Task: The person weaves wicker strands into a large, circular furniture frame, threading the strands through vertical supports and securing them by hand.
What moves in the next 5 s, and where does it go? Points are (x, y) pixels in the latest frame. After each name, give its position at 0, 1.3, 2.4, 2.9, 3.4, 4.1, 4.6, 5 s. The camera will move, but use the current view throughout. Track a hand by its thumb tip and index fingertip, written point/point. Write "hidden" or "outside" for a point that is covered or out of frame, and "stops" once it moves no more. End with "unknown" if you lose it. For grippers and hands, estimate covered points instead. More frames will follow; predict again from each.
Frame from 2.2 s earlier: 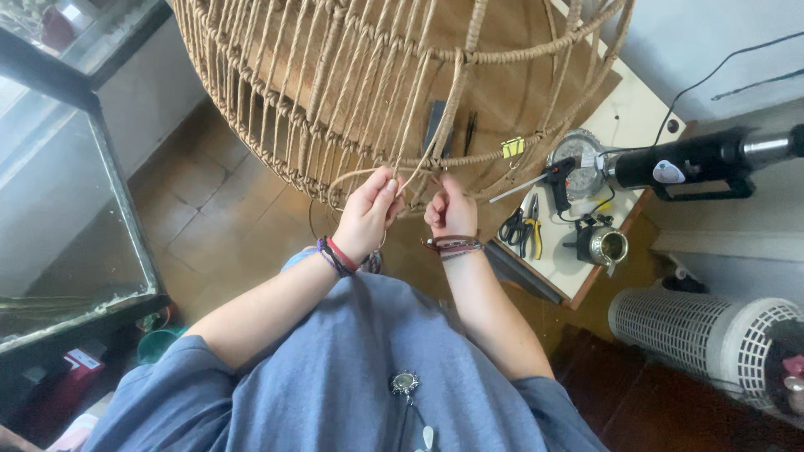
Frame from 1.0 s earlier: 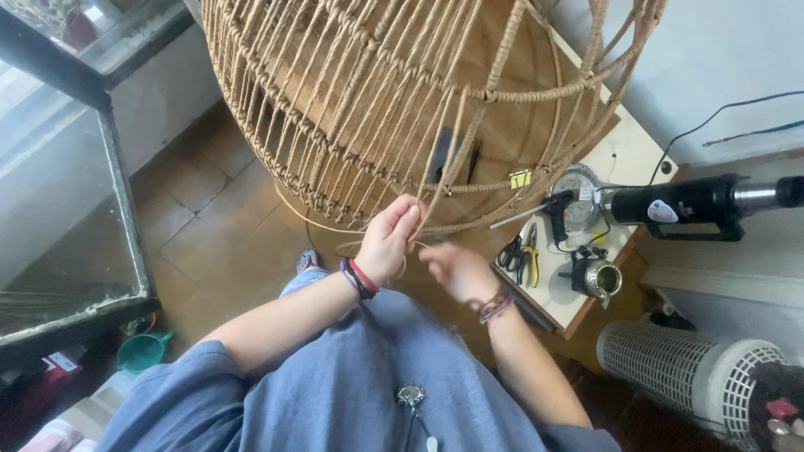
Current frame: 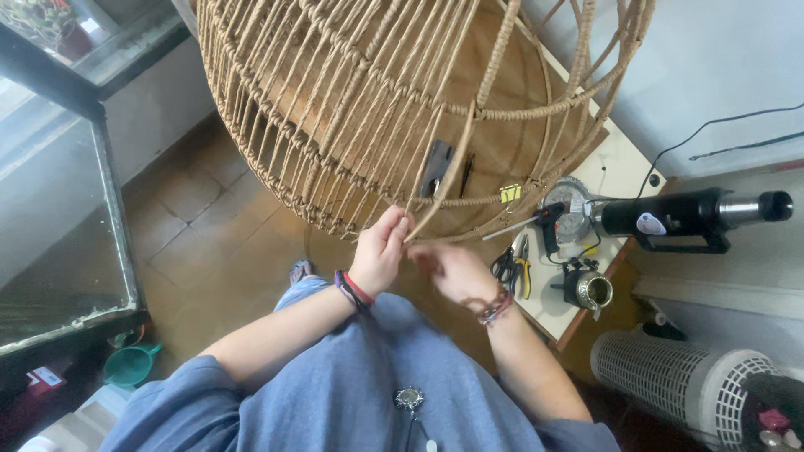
long tan wicker strand: (415, 231) (427, 136) outside (481, 91) (455, 236) (431, 217) (432, 209) (450, 222)
left hand: (403, 219)/(414, 231) (421, 194)/(420, 169) outside unknown
right hand: (421, 267)/(418, 257) (433, 131)/(437, 141) (455, 38)/(455, 25) (471, 117)/(502, 72) (495, 108)/(504, 68) (408, 285)/(414, 285) (434, 240)/(436, 257) (469, 209)/(446, 195)

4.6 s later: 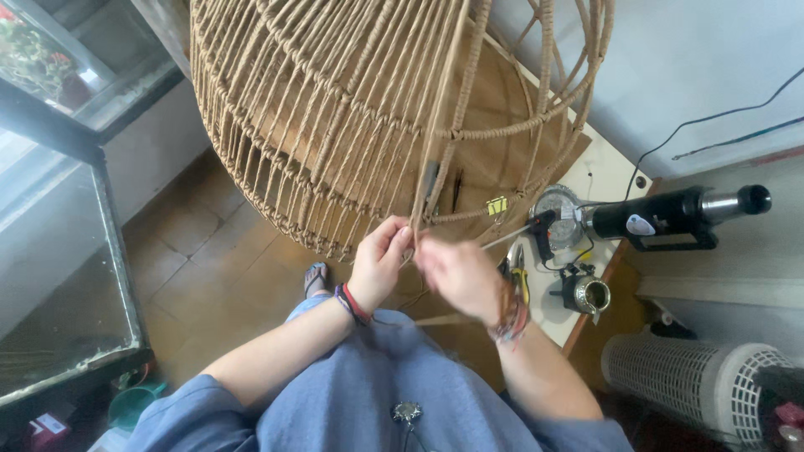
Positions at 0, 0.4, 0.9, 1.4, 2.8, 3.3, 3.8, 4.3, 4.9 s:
long tan wicker strand: (416, 229) (433, 240) (422, 239) (421, 231) (401, 247) (397, 255) (396, 243) (415, 240) (405, 248)
right hand: (421, 259)/(424, 275) (448, 227)/(427, 215) (440, 251)/(426, 262) (454, 219)/(444, 218) (410, 315)/(422, 314) (404, 306)/(411, 314) (388, 270)/(409, 289) (425, 269)/(426, 285) (423, 302)/(423, 292)

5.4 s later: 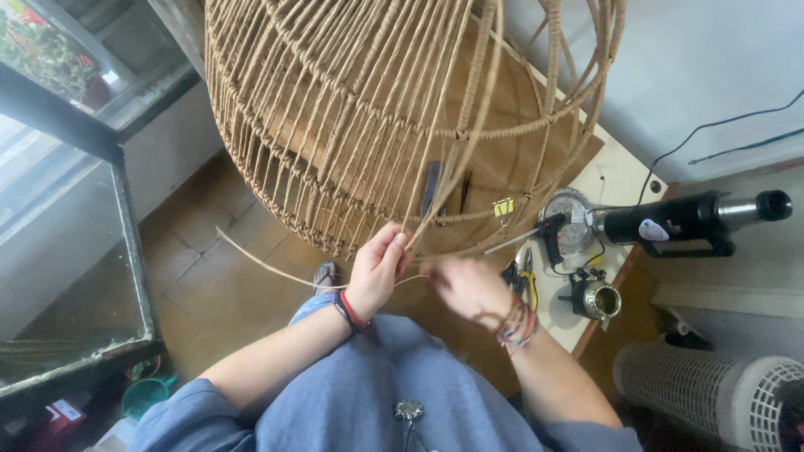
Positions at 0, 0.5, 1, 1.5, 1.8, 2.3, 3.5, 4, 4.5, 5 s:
long tan wicker strand: (412, 242) (416, 237) (442, 241) (451, 254) (445, 145) (462, 162) (441, 155) (482, 251) (420, 273) (429, 245)
left hand: (400, 236)/(413, 247) (402, 234)/(414, 242) (403, 239)/(404, 196) (392, 229)/(408, 191) (393, 232)/(406, 186) (413, 212)/(414, 175) (452, 140)/(429, 157) (450, 273)/(438, 273) (425, 239)/(439, 245) (413, 240)/(413, 255)
right hand: (429, 286)/(440, 274) (435, 262)/(429, 241) (446, 285)/(425, 241) (433, 312)/(437, 289) (424, 183)/(423, 162) (458, 159)/(449, 157) (462, 153)/(461, 133) (598, 157)/(561, 159) (427, 305)/(432, 314) (450, 209)/(434, 197)

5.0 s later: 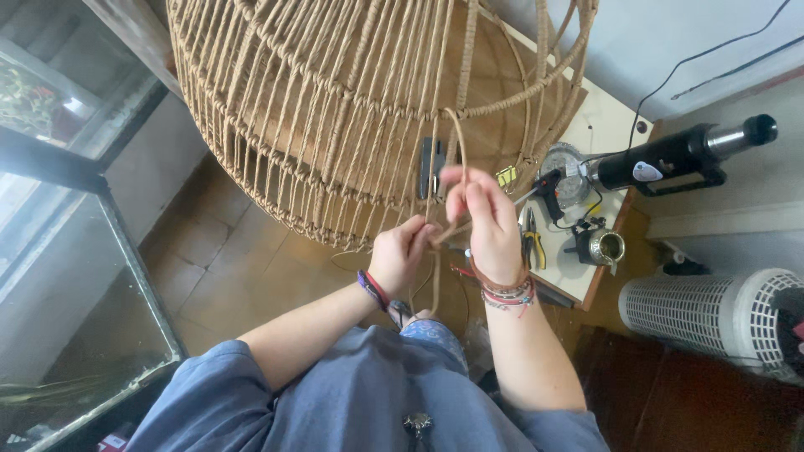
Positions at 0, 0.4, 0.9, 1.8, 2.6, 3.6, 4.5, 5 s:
long tan wicker strand: (450, 231) (434, 242) (438, 245) (444, 243) (464, 262) (451, 234) (437, 237) (432, 238)
left hand: (430, 227)/(432, 241) (430, 230)/(445, 237) (432, 235)/(447, 238) (435, 238)/(453, 246) (432, 238)/(446, 245) stops
right hand: (469, 195)/(450, 184) (447, 288)/(450, 285) (461, 301)/(460, 297) (448, 295)/(445, 303) (478, 244)/(455, 242) (460, 185)/(447, 197) (455, 241)/(441, 224) (448, 260)/(438, 251)

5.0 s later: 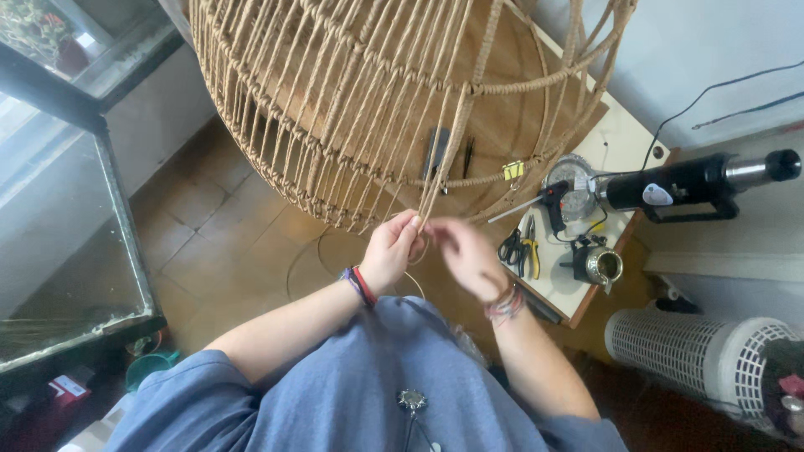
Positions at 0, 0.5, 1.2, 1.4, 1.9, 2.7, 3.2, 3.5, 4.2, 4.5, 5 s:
long tan wicker strand: (421, 223) (420, 230) (430, 220) (427, 249) (419, 226) (421, 226) (411, 193) (405, 192) (443, 186) (429, 246) (461, 294)
left hand: (418, 222)/(432, 236) (417, 221)/(430, 234) (412, 223)/(422, 227) (412, 223)/(430, 232) (415, 221)/(432, 234) (413, 203)/(420, 194) (404, 197)/(418, 213) (404, 202)/(418, 228) (439, 196)/(432, 205) (418, 265)/(409, 269) (408, 246)/(411, 249)
right hand: (434, 249)/(425, 239) (434, 261)/(426, 249) (430, 228)/(420, 231) (434, 279)/(424, 283) (419, 307)/(430, 310) (445, 256)/(437, 245) (422, 184)/(415, 180) (400, 181)/(393, 186) (423, 146)/(418, 139) (451, 216)/(436, 224) (460, 269)/(456, 291)

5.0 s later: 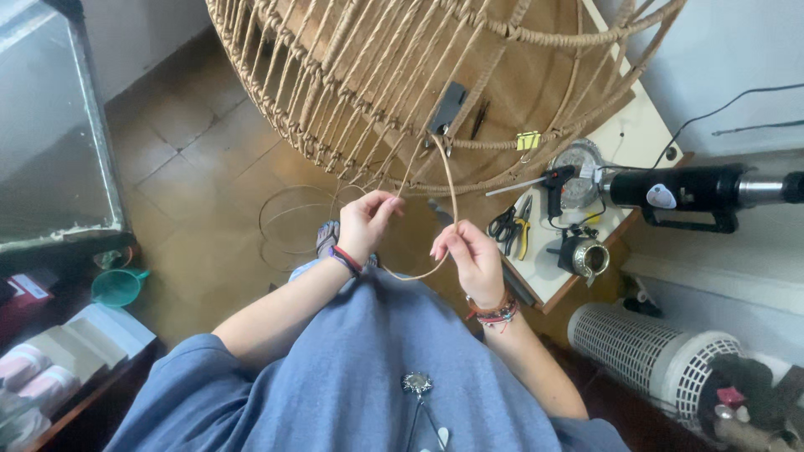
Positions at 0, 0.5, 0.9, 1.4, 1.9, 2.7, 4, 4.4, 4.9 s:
long tan wicker strand: (442, 257) (410, 204) (402, 219) (397, 204) (386, 208) (397, 210) (393, 204) (388, 213) (388, 209)
right hand: (448, 231)/(438, 253) (433, 190)/(419, 184) (415, 243)/(411, 237) (415, 238)/(407, 232) (389, 239)/(388, 248) (404, 260)/(414, 242) (400, 255)/(401, 254) (400, 250)/(406, 257) (394, 251)/(402, 254)

